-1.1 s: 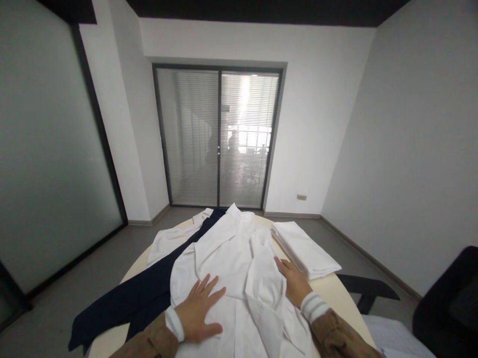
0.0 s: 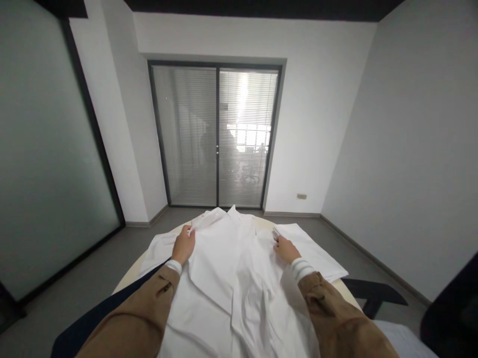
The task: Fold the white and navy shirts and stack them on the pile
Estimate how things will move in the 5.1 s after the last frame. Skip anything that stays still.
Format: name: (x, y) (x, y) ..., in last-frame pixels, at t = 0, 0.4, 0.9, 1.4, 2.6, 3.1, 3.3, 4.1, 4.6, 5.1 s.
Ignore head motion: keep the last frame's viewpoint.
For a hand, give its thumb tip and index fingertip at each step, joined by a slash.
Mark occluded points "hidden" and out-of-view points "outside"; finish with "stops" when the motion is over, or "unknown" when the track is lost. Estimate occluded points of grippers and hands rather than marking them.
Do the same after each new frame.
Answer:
white collared shirt: (233, 280) (233, 279) (235, 287) (237, 296) (240, 299) (241, 296) (238, 295) (236, 293) (231, 291) (221, 284)
left hand: (192, 230)/(192, 229) (182, 238)/(180, 235) (219, 312)/(217, 312) outside (235, 322)/(241, 313) (237, 310)/(234, 305) (232, 299)/(233, 292) (209, 261)/(210, 256) (188, 251)/(186, 246) (183, 250)/(184, 243)
right hand: (277, 247)/(275, 243) (287, 238)/(281, 231) (277, 249)/(276, 248) (303, 296)/(310, 297) (328, 350)/(304, 334) (314, 306)/(327, 305) (289, 299)/(296, 298) (297, 296)/(298, 299) (278, 265)/(278, 265) (234, 249)/(236, 248)

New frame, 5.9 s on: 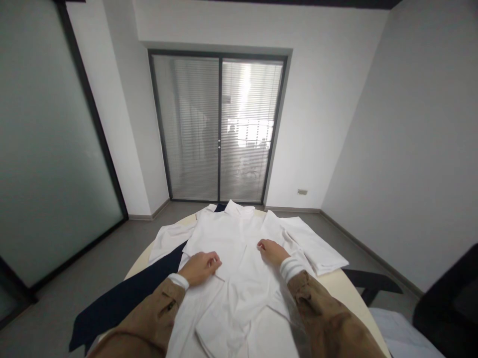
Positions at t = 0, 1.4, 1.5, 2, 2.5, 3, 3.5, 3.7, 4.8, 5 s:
left hand: (219, 261)/(218, 266) (227, 289)/(232, 273) (228, 287)/(231, 273) (224, 294)/(230, 277) (214, 303)/(219, 271) (206, 321)/(221, 273) (194, 246)/(189, 237) (194, 245)/(194, 241) (227, 256)/(229, 246) (228, 257)/(230, 246)
right hand: (261, 248)/(258, 247) (267, 251)/(268, 241) (273, 248)/(272, 237) (288, 235)/(291, 237) (289, 233)/(290, 231) (284, 237)/(282, 230) (234, 265)/(237, 249) (236, 260)/(243, 246) unknown

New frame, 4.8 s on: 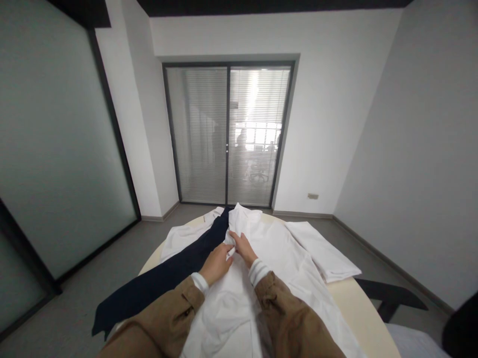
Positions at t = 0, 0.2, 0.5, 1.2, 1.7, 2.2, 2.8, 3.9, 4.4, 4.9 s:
white collared shirt: (243, 283) (242, 282) (238, 279) (248, 281) (255, 280) (256, 281) (251, 279) (239, 264) (241, 264) (255, 274)
left hand: (233, 257)/(235, 248) (234, 259)/(236, 248) (228, 263)/(229, 253) (243, 272)/(243, 265) (242, 302)/(244, 303) (248, 291)/(252, 291) (237, 267)/(240, 265) (222, 260)/(226, 251) (221, 261)/(226, 251) (239, 308)/(249, 309)

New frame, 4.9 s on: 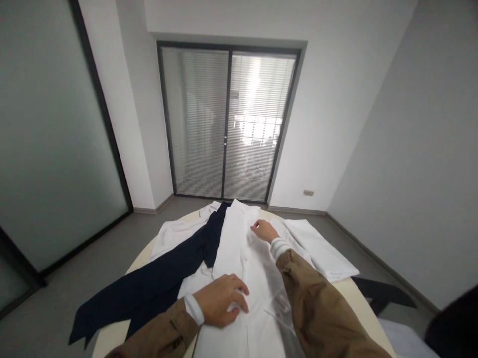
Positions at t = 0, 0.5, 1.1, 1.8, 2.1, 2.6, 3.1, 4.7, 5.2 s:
white collared shirt: (252, 273) (259, 278) (260, 278) (261, 279) (260, 281) (260, 280) (258, 289) (247, 273) (244, 262)
left hand: (236, 312)/(247, 313) (246, 330)/(248, 329) (255, 323)/(258, 286) (253, 303)/(257, 274) (252, 304)/(261, 275) (258, 310)/(275, 301) outside (282, 353)/(290, 340) unknown
right hand: (253, 228)/(255, 229) (290, 238)/(295, 238) (292, 241)/(293, 239) unknown

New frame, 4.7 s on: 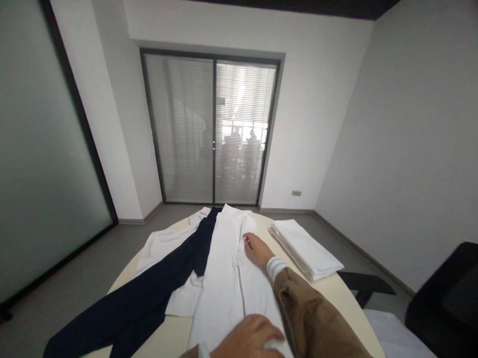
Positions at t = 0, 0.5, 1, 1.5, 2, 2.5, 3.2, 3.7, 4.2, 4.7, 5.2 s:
white collared shirt: (238, 278) (236, 268) (237, 264) (239, 265) (239, 270) (247, 322) (236, 326) (242, 305) (246, 315) (245, 316) (245, 309)
right hand: (248, 245)/(243, 237) (254, 225)/(254, 227) (251, 224)/(253, 223) (249, 222)/(246, 220) (261, 227)/(258, 221) (294, 327)/(282, 306) (267, 272)/(270, 272) (268, 248)/(267, 245) (273, 267)/(265, 256) (272, 276)/(263, 256) (277, 277)/(264, 248)

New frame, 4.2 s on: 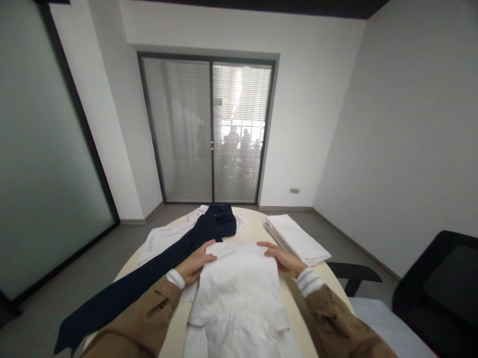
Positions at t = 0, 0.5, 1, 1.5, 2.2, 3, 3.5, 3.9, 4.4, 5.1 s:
white collared shirt: (239, 296) (238, 298) (238, 292) (235, 291) (240, 285) (241, 289) (240, 284) stops
left hand: (219, 258)/(216, 241) (214, 245)/(208, 241) (219, 243)/(218, 238) (214, 248)/(208, 238) (219, 276)/(221, 275) (219, 297)/(220, 270) (220, 301)/(211, 256) (220, 286)/(221, 274) (221, 301)/(221, 269) (222, 294)/(219, 267)
right hand: (264, 255)/(257, 246) (263, 263)/(256, 247) (267, 262)/(257, 239) (260, 265)/(264, 239) (263, 266)/(264, 244) (280, 312)/(259, 268) (272, 311)/(261, 257) (267, 300)/(258, 284) (271, 303)/(265, 278) (273, 306)/(258, 265)

